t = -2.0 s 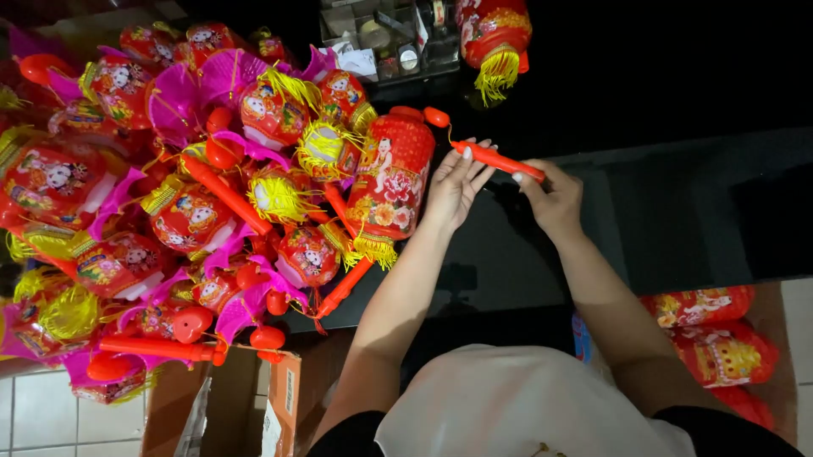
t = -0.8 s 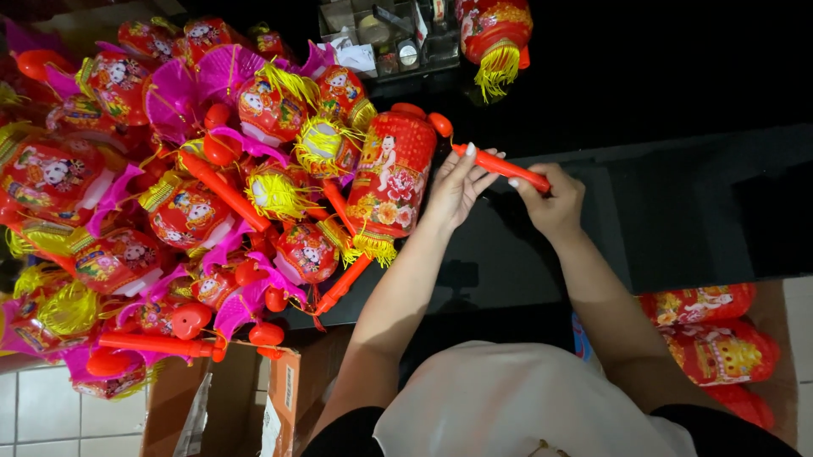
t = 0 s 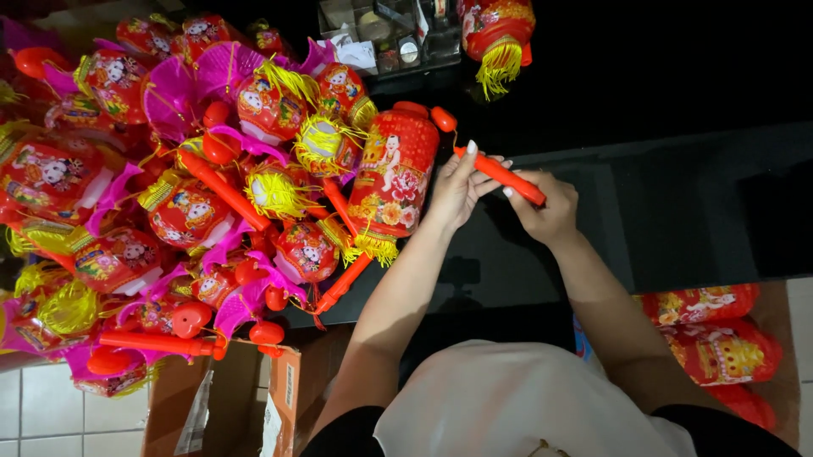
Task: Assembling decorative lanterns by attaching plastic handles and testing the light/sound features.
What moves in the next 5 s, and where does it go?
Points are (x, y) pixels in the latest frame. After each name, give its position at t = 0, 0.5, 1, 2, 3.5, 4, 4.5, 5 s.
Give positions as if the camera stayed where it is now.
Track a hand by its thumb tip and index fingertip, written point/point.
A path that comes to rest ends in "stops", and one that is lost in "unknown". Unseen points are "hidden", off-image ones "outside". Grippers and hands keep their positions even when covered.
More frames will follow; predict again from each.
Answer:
red plastic lantern handle: (503, 175) (512, 177) (471, 215) (486, 159) (499, 145) (516, 143) (489, 179) (494, 171)
pair of blue and white batteries: hidden (477, 152) (461, 168) (467, 160) (475, 148) hidden hidden hidden
left hand: (474, 145)/(485, 152) (469, 143)/(486, 144) (454, 142)/(473, 136) (457, 141)/(472, 135) (455, 140)/(473, 136) (465, 140)/(477, 137) stops
right hand: (507, 184)/(512, 177) (514, 184)/(520, 175) (476, 228)/(465, 216) (470, 176)/(476, 150) (484, 155)/(500, 120) (526, 127)/(515, 119) (497, 200)/(500, 191) (503, 187)/(505, 182)

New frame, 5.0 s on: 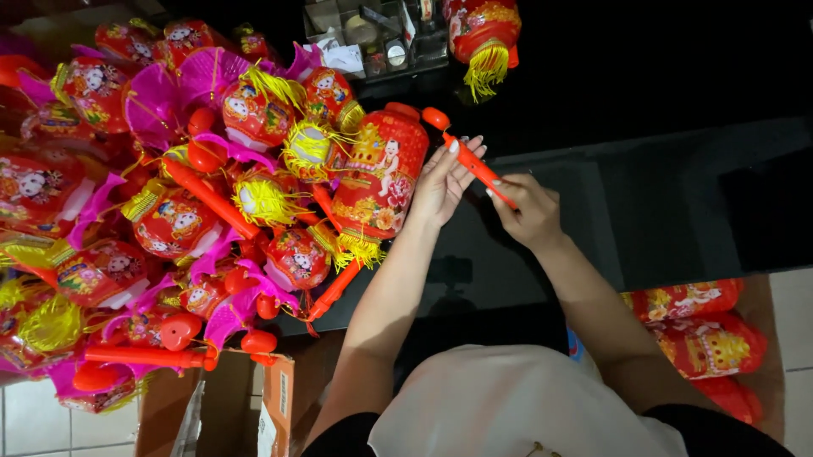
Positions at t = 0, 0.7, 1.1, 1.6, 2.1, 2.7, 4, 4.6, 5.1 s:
red cylindrical lantern with yellow tassel: (380, 174) (380, 174) (380, 174) (380, 174) (380, 174) (380, 174) (380, 174) (380, 174) (429, 195)
red plastic lantern handle: (484, 174) (488, 174) (488, 173) (486, 172) (484, 171) (488, 172) (484, 169) (508, 160) (506, 196)
left hand: (457, 145)/(465, 140) (463, 150)/(467, 138) (466, 153)/(467, 136) (467, 153)/(468, 135) (467, 153)/(467, 136) (468, 152)/(466, 135) (475, 157)/(473, 139) (503, 207)/(481, 165) (450, 230)/(391, 169)
right hand: (493, 190)/(496, 185) (488, 192)/(504, 180) (493, 189)/(499, 190) (495, 186)/(497, 189) (493, 186)/(494, 181) (485, 193)/(500, 172) (498, 182)/(493, 184) (520, 171)/(509, 165) (501, 211)/(490, 205)

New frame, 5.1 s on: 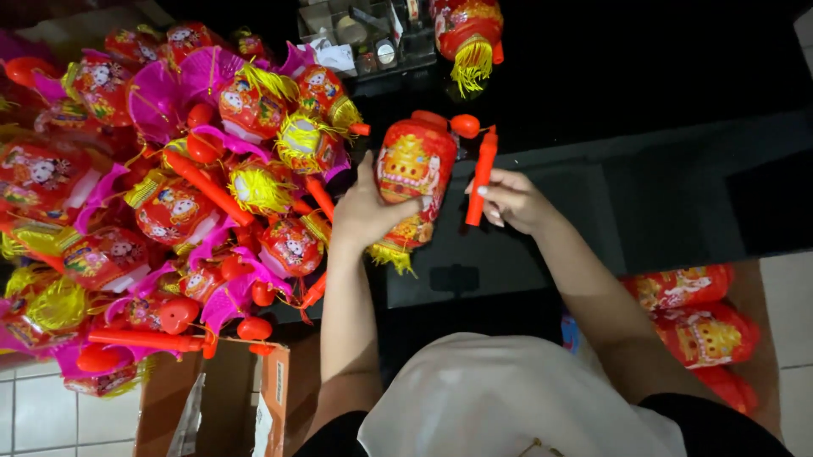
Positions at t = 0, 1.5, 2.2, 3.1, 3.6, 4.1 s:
red cylindrical lantern with yellow tassel: (412, 180) (493, 220) (532, 98) (612, 81) (662, 293) (662, 293)
red plastic lantern handle: (481, 176) (551, 194) (583, 112) (656, 270) (695, 357) (695, 357)
left hand: (428, 208)/(373, 154) (463, 262)/(463, 190) (521, 141)/(498, 74) (589, 120)/(590, 50) (354, 45)/(349, 28) (393, 104)/(394, 96)
right hand: (480, 193)/(470, 188) (544, 232)/(536, 207) (579, 132)/(591, 87) (609, 134)/(651, 111) (521, 71)/(555, 39) unknown

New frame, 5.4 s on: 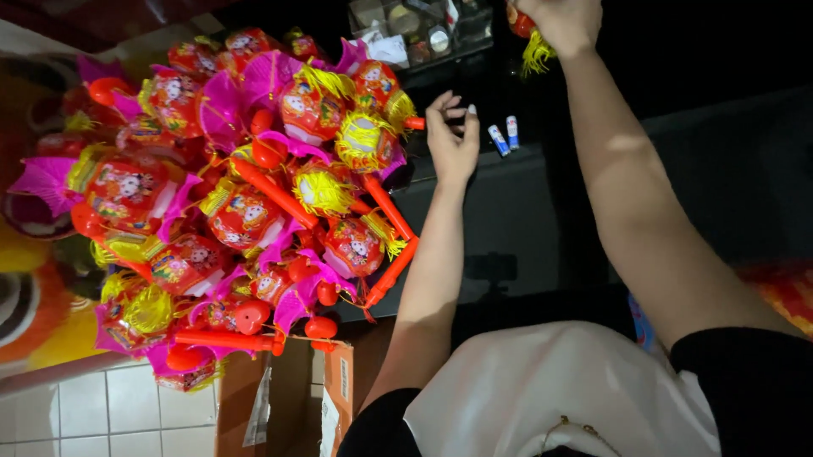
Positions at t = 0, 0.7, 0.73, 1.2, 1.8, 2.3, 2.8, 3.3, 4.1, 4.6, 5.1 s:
red cylindrical lantern with yellow tassel and handle: hidden (668, 61) (668, 64) (575, 129) (560, 259) (477, 169) (484, 167) (492, 159) (507, 216) (513, 219) (482, 188)
left hand: (470, 110)/(449, 94) (513, 120)/(492, 103) (525, 124)/(504, 104) (579, 214)/(553, 122) (488, 328)/(568, 205) (480, 251)/(531, 164) (479, 220)/(502, 144) (484, 210)/(480, 132) (498, 277)/(526, 283) (494, 276)/(519, 259) (470, 217)/(492, 182)

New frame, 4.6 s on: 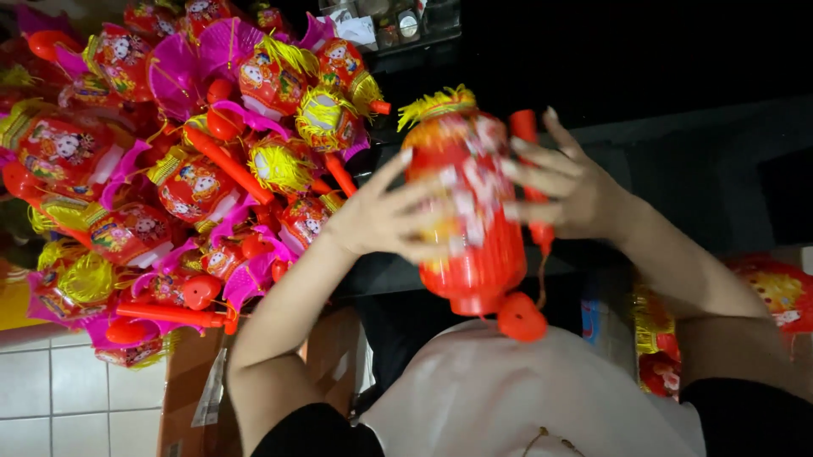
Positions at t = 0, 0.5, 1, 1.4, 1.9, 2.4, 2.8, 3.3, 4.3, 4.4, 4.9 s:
red cylindrical lantern with yellow tassel and handle: (465, 207) (443, 174) (474, 153) (458, 151) (465, 149) (448, 165) (457, 157) (445, 146) (434, 154) (429, 155) (436, 180)
left hand: (441, 261)/(465, 244) (424, 203)/(451, 170) (430, 158)/(440, 122) (424, 170)/(429, 125) (425, 169)/(437, 139) (439, 201)/(440, 138) (419, 179)/(437, 143) (430, 192)/(415, 121) (391, 158)/(437, 148) (390, 165)/(436, 155) (393, 200)/(430, 187)
right hand: (528, 231)/(500, 217) (514, 155)/(494, 174) (519, 121)/(489, 113) (496, 135)/(483, 108) (511, 165)/(478, 132) (493, 163)/(475, 138) (502, 160)/(477, 134) (483, 150)/(474, 110) (477, 156)/(460, 140) (488, 173)/(472, 179) (523, 193)/(484, 160)

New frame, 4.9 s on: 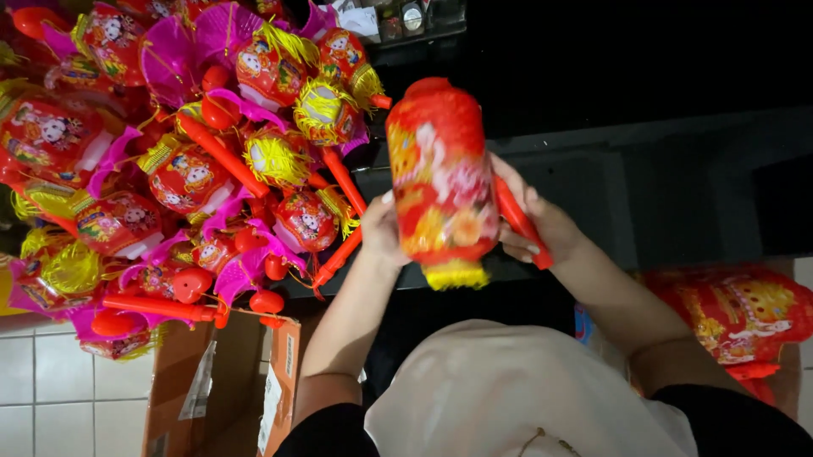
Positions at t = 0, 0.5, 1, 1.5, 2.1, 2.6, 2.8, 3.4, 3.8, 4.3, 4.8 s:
red cylindrical lantern with yellow tassel and handle: (441, 174) (443, 179) (454, 217) (463, 200) (427, 172) (420, 156) (391, 126) stops
left hand: (392, 193)/(431, 181) (417, 191)/(446, 175) (433, 259)/(447, 187) (440, 254)/(454, 256) (438, 171)/(365, 136) (428, 154)/(366, 117) (506, 177)/(486, 155) (464, 124)/(471, 113) (472, 126)/(479, 113) (461, 124)/(468, 113) (458, 122)/(464, 111)
right hand: (527, 191)/(487, 156) (509, 180)/(496, 191) (511, 188)/(498, 170) (539, 223)/(517, 219) (496, 156)/(485, 133) (502, 143)/(481, 136) (506, 150)/(491, 138) (501, 146)/(490, 155) (498, 150)/(500, 141) (499, 155)/(503, 159) (511, 145)/(522, 160)

